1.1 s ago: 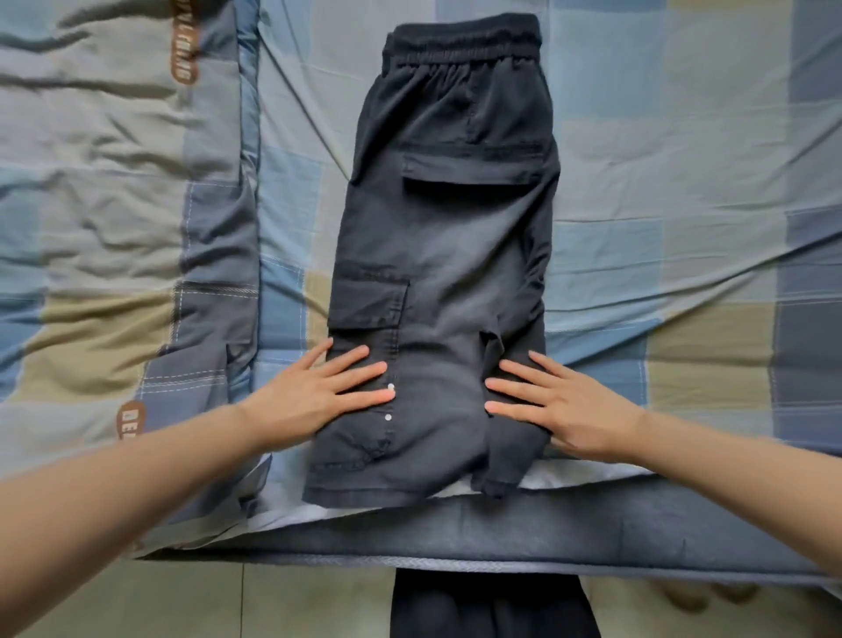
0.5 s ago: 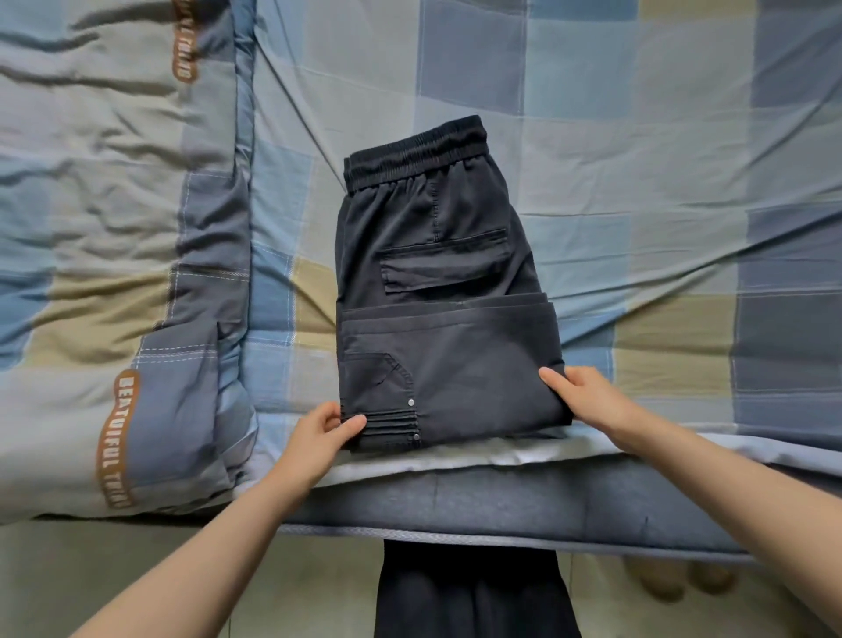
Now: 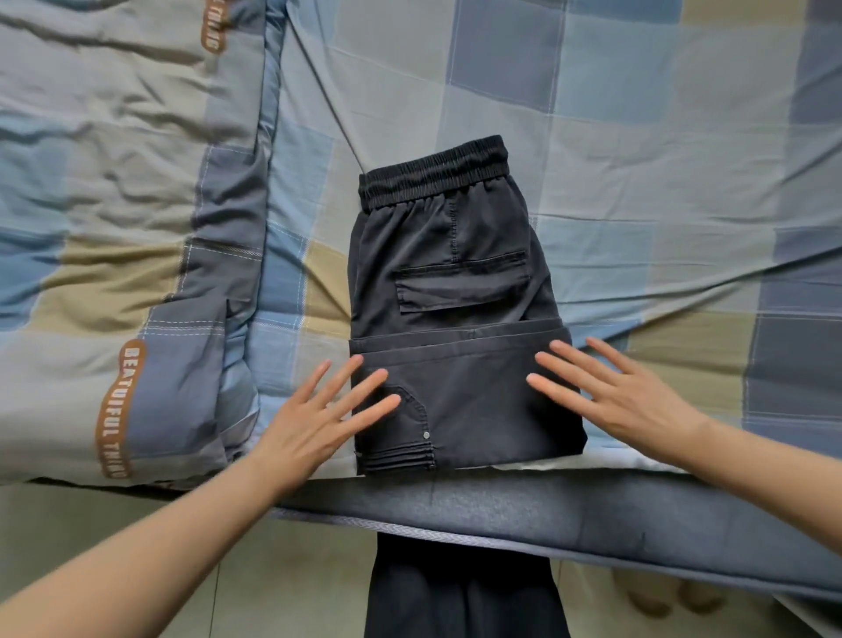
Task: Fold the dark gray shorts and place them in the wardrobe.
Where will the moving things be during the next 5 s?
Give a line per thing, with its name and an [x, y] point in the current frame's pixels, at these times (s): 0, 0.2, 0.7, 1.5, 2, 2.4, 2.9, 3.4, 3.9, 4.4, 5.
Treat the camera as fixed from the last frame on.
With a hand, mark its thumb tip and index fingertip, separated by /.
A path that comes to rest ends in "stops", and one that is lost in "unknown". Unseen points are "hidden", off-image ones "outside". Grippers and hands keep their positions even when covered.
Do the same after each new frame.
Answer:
dark gray shorts: [458, 313] [456, 310] [463, 350] [451, 312] [462, 318] [674, 482] hidden hidden hidden hidden hidden
left hand: [319, 409]/[384, 388] [353, 373]/[411, 371] [370, 408]/[418, 398] [369, 370]/[364, 371] [367, 324]/[354, 333] [397, 434]/[334, 387] unknown
right hand: [606, 378]/[544, 367] [562, 354]/[511, 357] [575, 395]/[519, 379] [556, 307]/[558, 303] [564, 299]/[570, 302] outside unknown

